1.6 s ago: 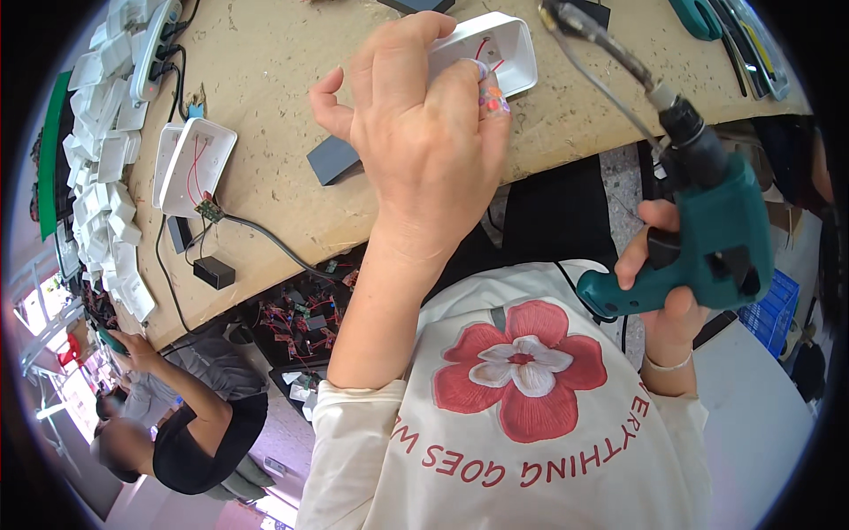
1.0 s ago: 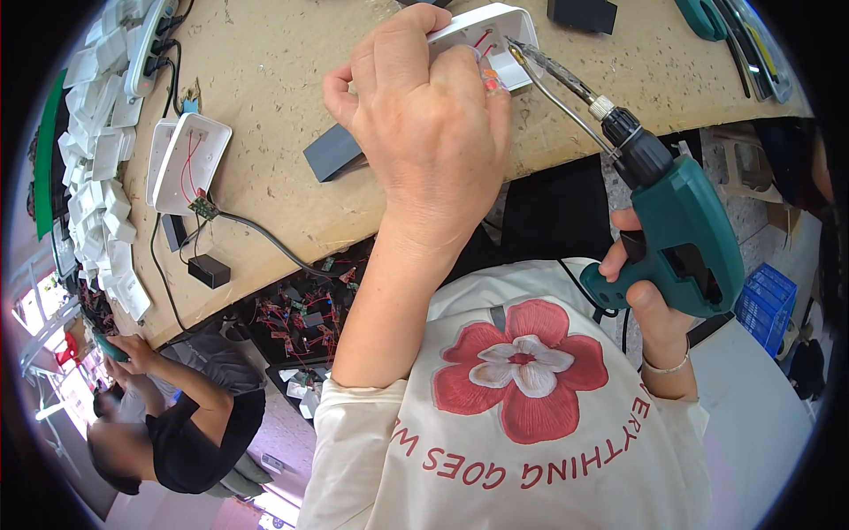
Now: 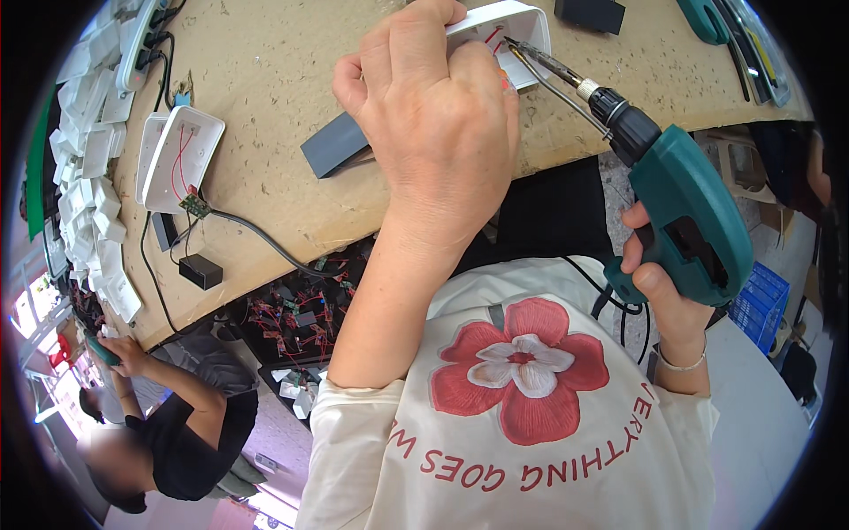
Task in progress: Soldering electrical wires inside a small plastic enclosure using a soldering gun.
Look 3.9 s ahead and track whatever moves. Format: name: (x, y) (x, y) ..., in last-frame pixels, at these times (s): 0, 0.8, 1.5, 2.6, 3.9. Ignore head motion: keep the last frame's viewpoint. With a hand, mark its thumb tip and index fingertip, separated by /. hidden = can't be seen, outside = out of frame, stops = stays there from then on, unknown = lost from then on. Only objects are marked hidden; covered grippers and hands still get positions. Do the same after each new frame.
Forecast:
teal soldering gun: (687, 205) (688, 203) (690, 208) (731, 240) (684, 207)
right hand: (634, 269)/(644, 191) (631, 269)/(647, 214) (639, 276)/(653, 187) (678, 307)/(684, 208) (633, 270)/(646, 190)

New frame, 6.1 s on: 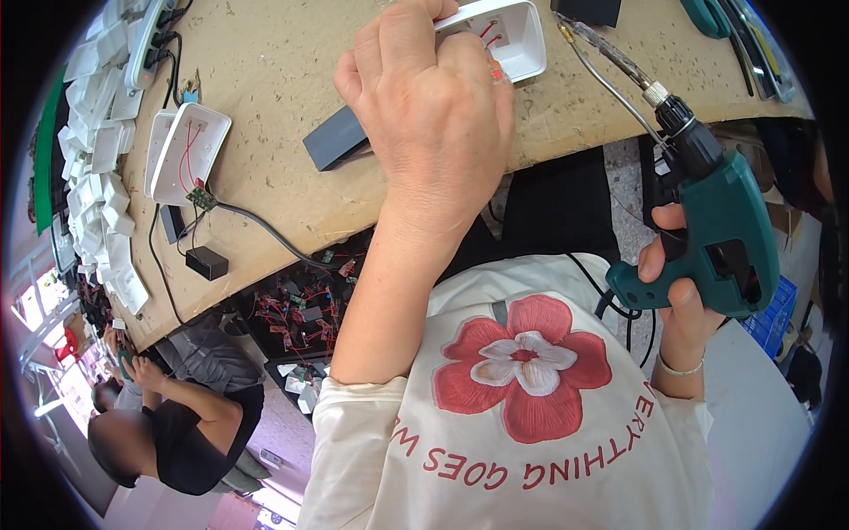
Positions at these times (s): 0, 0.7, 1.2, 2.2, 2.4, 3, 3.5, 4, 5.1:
teal soldering gun: (723, 225) (690, 213) (685, 200) (684, 197) (688, 200) (686, 200) (688, 201) (687, 200) (705, 220)
left hand: (510, 45)/(498, 34) (483, 67)/(478, 48) unknown
right hand: (679, 287)/(684, 195) (643, 274)/(652, 190) (633, 262)/(647, 181) (631, 264)/(654, 176) (634, 270)/(658, 174) (633, 265)/(655, 173) (633, 268)/(653, 177) (633, 269)/(652, 176) (651, 289)/(667, 190)

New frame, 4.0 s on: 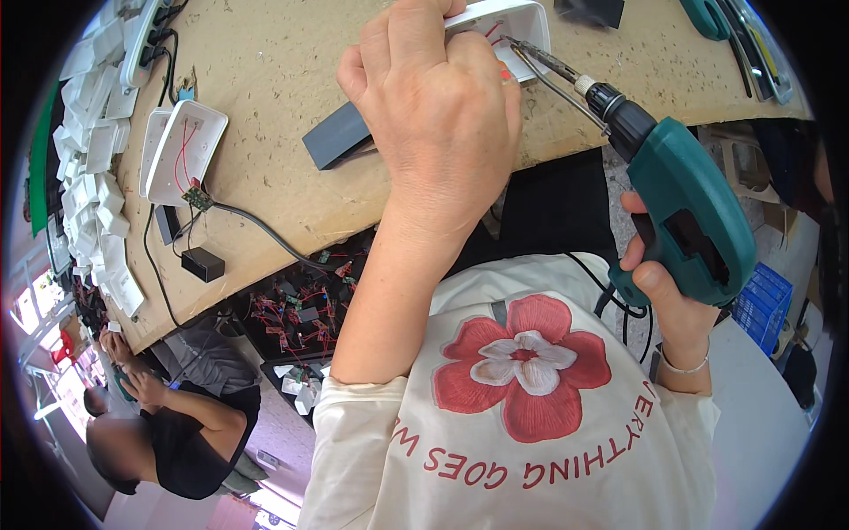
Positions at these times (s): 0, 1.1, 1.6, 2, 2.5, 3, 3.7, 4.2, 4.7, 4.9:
teal soldering gun: (688, 201) (705, 221) (717, 231) (728, 169) (666, 95) (663, 91) (659, 86) (704, 114) (699, 113) (709, 121)
white plastic enclosure: hidden hidden (500, 39) (501, 39) (503, 41) (495, 38) (500, 37) (471, 58) (164, 143) (145, 152)
dark block with circuit board and red wires: hidden hidden (334, 136) (336, 136) (338, 137) (333, 136) (334, 132) (313, 137) hidden hidden
right hand: (635, 269)/(653, 177) (653, 289)/(667, 191) (669, 296)/(681, 195) (734, 248)/(665, 124) (717, 138)/(590, 47) unknown

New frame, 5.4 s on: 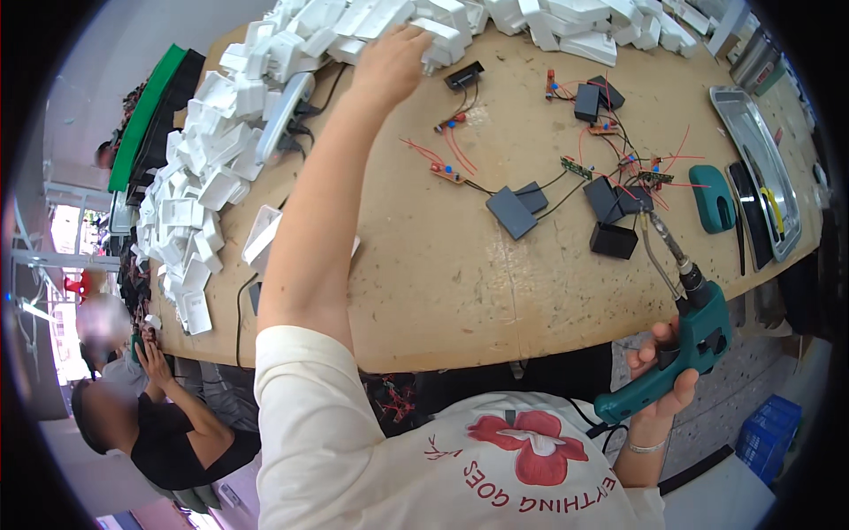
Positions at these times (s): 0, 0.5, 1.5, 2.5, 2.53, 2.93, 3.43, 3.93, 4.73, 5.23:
teal soldering gun: (700, 329) (704, 330) (693, 340) (647, 329) (647, 328) (635, 316) (622, 304) (639, 319) (637, 325) (650, 337)
white plastic enclosure: (435, 41) (469, 186) (535, 302) (535, 302) (539, 302) (539, 291) (521, 273) stops
dark block with circuit board and red wires: (511, 212) (511, 212) (463, 181) (357, 280) (356, 281) (367, 305) (394, 339) (399, 343) (403, 340) (417, 345)
left hand: (416, 48)/(424, 37) (469, 220)/(465, 217) (493, 207)/(480, 153) (461, 266)/(472, 240) (462, 266)/(471, 243) (466, 292)/(467, 280) (505, 304)/(510, 289) (516, 311)/(521, 300) (532, 338)/(534, 328) (537, 339)/(540, 335)
right hand: (692, 378)/(672, 311) (696, 384)/(673, 313) (688, 390)/(662, 318) (640, 380)/(613, 298) (638, 380)/(613, 296) (626, 350)/(610, 281) (608, 341)/(601, 265) (607, 360)/(620, 282) (569, 347)/(598, 306) (580, 352)/(612, 316)

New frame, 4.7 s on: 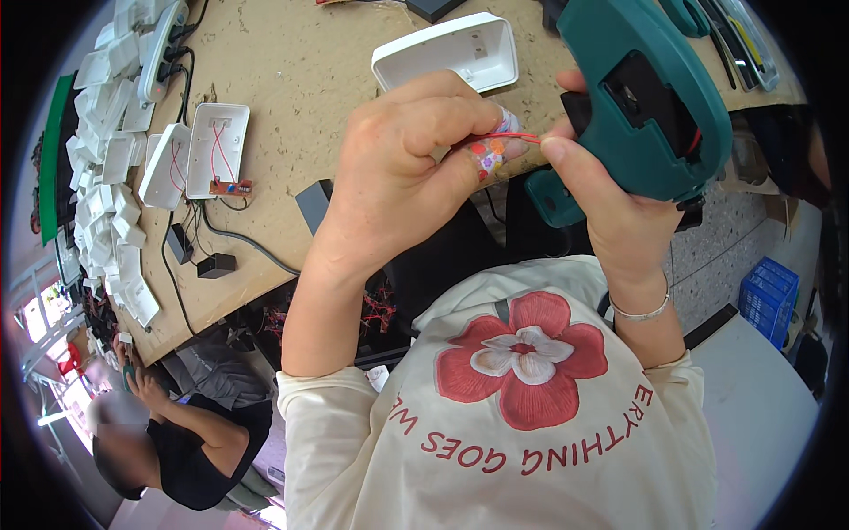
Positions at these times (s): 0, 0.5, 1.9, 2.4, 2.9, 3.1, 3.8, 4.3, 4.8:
teal soldering gun: (643, 93) (667, 113) (708, 163) (677, 227) (671, 230) (678, 228) (669, 222) (702, 235) (679, 226)
white plastic enclosure: (446, 56) (446, 56) (455, 58) (462, 52) (464, 53) (465, 54) (472, 51) (461, 57) (465, 54)
dark block with circuit board and red wires: (314, 205) (334, 205) (319, 205) (314, 196) (305, 183) (312, 185) (322, 196) stops
left hand: (496, 149)/(494, 128) (504, 148)/(506, 135) (450, 113)/(455, 92) (444, 63)/(445, 47) (453, 57)/(448, 52) (456, 60)/(446, 57) (453, 66)/(446, 61) (463, 80)/(455, 65) (454, 73)/(449, 63)
right hand: (555, 148)/(577, 74) (573, 154)/(603, 89) (636, 200)/(659, 128) (623, 271)/(634, 198) (613, 279)/(620, 214) (621, 273)/(630, 207) (613, 275)/(621, 205) (644, 280)/(650, 206) (626, 275)/(635, 205)

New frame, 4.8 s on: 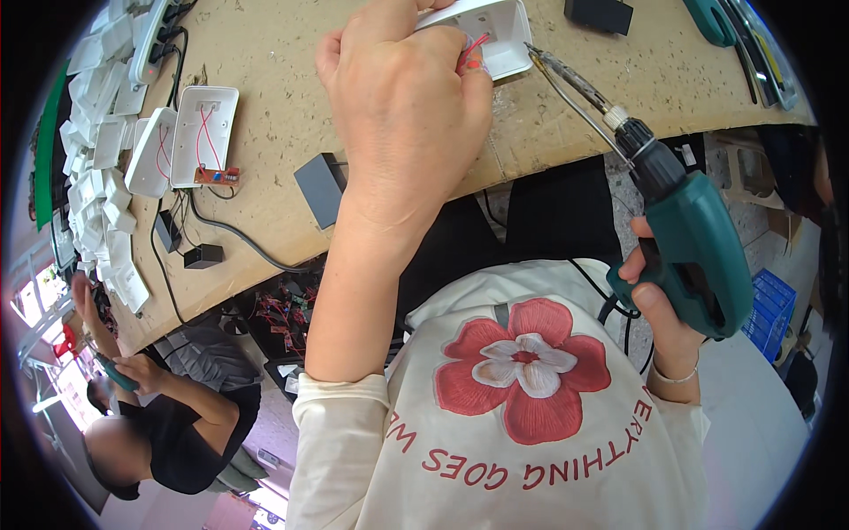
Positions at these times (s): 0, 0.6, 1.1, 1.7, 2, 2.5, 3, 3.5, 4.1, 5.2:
teal soldering gun: (694, 245) (681, 205) (679, 191) stops
right hand: (635, 292)/(650, 217) (622, 260)/(641, 179) (622, 249)/(636, 181) (626, 242)/(645, 185) (628, 242)/(647, 185) (628, 243)/(645, 191) (627, 242)/(642, 198) (630, 245)/(654, 168) stops

